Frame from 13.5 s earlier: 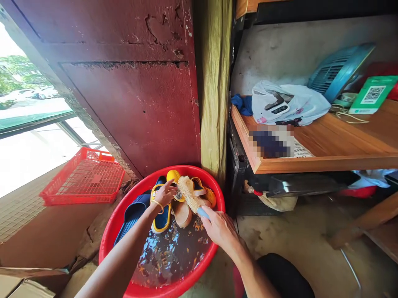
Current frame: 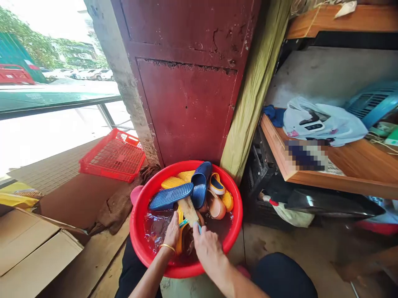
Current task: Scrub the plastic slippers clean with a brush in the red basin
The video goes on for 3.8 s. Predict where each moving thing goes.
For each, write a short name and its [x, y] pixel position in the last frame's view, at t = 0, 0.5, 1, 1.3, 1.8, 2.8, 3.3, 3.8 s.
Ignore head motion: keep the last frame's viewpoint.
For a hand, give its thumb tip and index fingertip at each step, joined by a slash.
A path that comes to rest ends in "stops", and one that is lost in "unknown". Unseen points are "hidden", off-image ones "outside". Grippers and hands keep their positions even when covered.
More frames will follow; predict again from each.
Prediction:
scrub brush with blue handle: [191, 215] [190, 221] [204, 216] [219, 199] [198, 205] [196, 197] [190, 216] [195, 234]
small yellow slipper with green insole: [180, 230] [181, 233] [185, 240] [202, 228] [181, 213] [181, 217] [177, 214] [180, 213]
left hand: [178, 215]/[181, 210] [183, 213]/[182, 210] [193, 224]/[193, 221] [205, 220]/[206, 214] [180, 207]/[179, 204] [179, 208]/[177, 205] [173, 204]/[183, 206] [177, 206]/[180, 201]
right hand: [203, 239]/[196, 226] [209, 242]/[199, 232] [224, 232]/[214, 225] [230, 218]/[223, 210] [212, 228]/[206, 214] [203, 216]/[200, 211] [205, 247]/[200, 232] [217, 260]/[208, 247]

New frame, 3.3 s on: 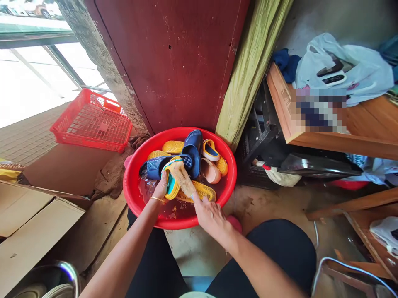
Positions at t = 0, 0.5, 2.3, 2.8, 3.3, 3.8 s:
scrub brush with blue handle: [185, 181] [190, 196] [193, 179] [212, 162] [220, 152] [222, 155]
navy blue slipper: [159, 167] [159, 167] [159, 167] [159, 167] [159, 167] [172, 163]
small yellow slipper with green insole: [172, 180] [176, 178] hidden [180, 159] [191, 134] [209, 151]
right hand: [201, 206]/[195, 194] [211, 216]/[203, 206] [206, 194]/[198, 189] [223, 178]/[217, 171] [231, 173]/[226, 164] [229, 174]/[226, 166]

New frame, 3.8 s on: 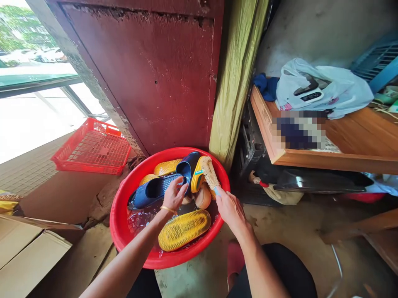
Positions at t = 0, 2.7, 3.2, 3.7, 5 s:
scrub brush with blue handle: [211, 176] [159, 233] [150, 203] hidden [172, 204]
navy blue slipper: [154, 191] [155, 198] [152, 210] [162, 197] [160, 201]
left hand: [188, 185]/[184, 181] [151, 209]/[165, 208] [148, 210]/[158, 209] [157, 214]/[158, 201] [158, 224]/[156, 207]
right hand: [218, 197]/[215, 187] [171, 262]/[167, 248] [155, 212]/[153, 212] unknown

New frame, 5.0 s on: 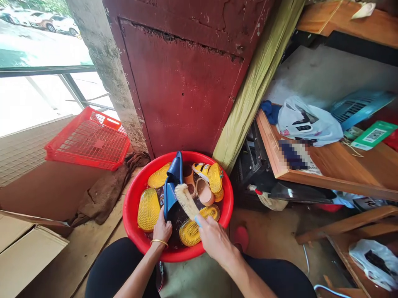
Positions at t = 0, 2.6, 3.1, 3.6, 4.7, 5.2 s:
scrub brush with blue handle: [189, 205] [213, 201] [178, 208] [193, 180] [176, 216] [180, 228]
navy blue slipper: [170, 201] [194, 176] stops
yellow slipper with blue striped strap: [198, 226] [204, 222] [177, 219] [177, 208] [166, 204] [168, 209]
left hand: [170, 223]/[166, 207] [201, 234]/[198, 215] [176, 212]/[177, 209] [165, 205]/[166, 195] [160, 195]/[162, 194] unknown
right hand: [202, 229]/[196, 217] [222, 226]/[218, 213] [198, 238]/[197, 215] [187, 200]/[188, 205] [185, 232]/[179, 221] [198, 246]/[189, 242]

